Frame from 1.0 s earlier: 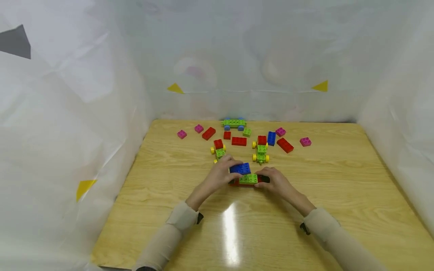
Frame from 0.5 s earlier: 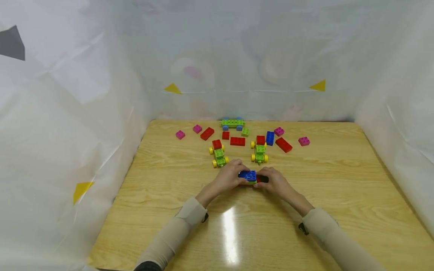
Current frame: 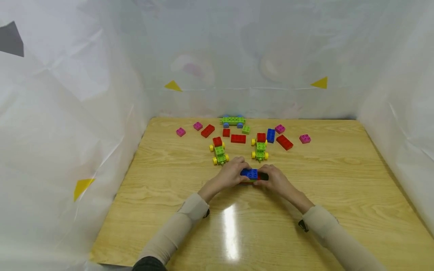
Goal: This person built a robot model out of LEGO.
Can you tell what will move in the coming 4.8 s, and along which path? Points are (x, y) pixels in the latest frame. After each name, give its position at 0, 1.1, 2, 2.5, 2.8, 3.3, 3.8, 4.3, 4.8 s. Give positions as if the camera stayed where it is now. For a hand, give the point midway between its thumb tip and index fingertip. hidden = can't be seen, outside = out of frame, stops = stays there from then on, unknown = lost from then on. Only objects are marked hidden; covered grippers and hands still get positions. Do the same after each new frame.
blue 2x4 brick: (271, 135) (271, 135) (270, 133) (269, 133) (271, 124) (264, 135) (246, 170) stops
left hand: (253, 175) (252, 174) (243, 175) stops
right hand: (256, 178) (278, 140) (273, 135) (272, 133) (274, 125) (265, 137) (247, 170) stops

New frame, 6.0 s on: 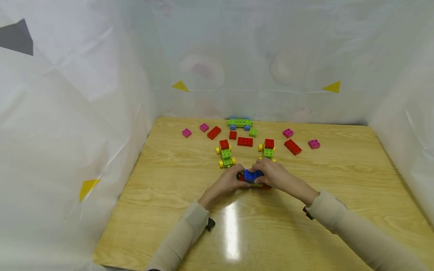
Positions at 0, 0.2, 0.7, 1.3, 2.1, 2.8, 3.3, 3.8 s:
blue 2x4 brick: (253, 181) (253, 181) (253, 181) (253, 181) (253, 181) (257, 169) (246, 154) (243, 154)
blue 2x4 brick: (253, 175) (254, 175) (255, 174) (254, 174) (253, 174) (258, 162) (248, 146) (244, 146)
red and green brick assembly with black ends: (254, 185) (254, 185) (254, 185) (254, 185) (254, 185) (254, 176) (245, 161) (243, 160)
green car base with yellow wheels and red brick: (225, 154) (225, 154) (225, 154) (225, 154) (226, 155) (227, 162) (227, 167) (227, 168)
left hand: (252, 180) (253, 180) (251, 179) (222, 144) (229, 144) (231, 152) (231, 158) (231, 158)
right hand: (255, 179) (255, 179) (255, 177) (252, 178) (253, 178) (256, 165) (246, 148) (242, 149)

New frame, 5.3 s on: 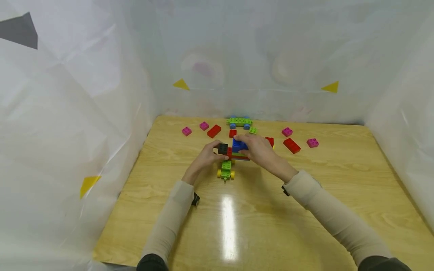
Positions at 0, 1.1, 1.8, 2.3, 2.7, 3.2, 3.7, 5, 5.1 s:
green car base with yellow wheels and red brick: (269, 148) (268, 153) (263, 161) (260, 167) stops
right hand: (239, 147) (266, 136) (267, 149) (262, 158) (261, 151) (262, 151) (260, 155) stops

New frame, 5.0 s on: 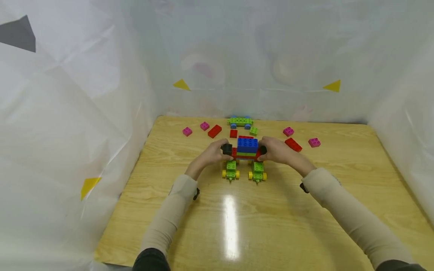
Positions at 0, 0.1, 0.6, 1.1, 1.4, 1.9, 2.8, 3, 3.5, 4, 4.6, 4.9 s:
red 2x4 brick: (293, 145) (293, 145) (293, 145) (293, 145) (293, 146) (292, 144) (281, 137) (273, 136) (265, 144) stops
right hand: (260, 156) (260, 156) (281, 142) (302, 143) (300, 142) (293, 144) (281, 136) (273, 137) (263, 145) (262, 146) stops

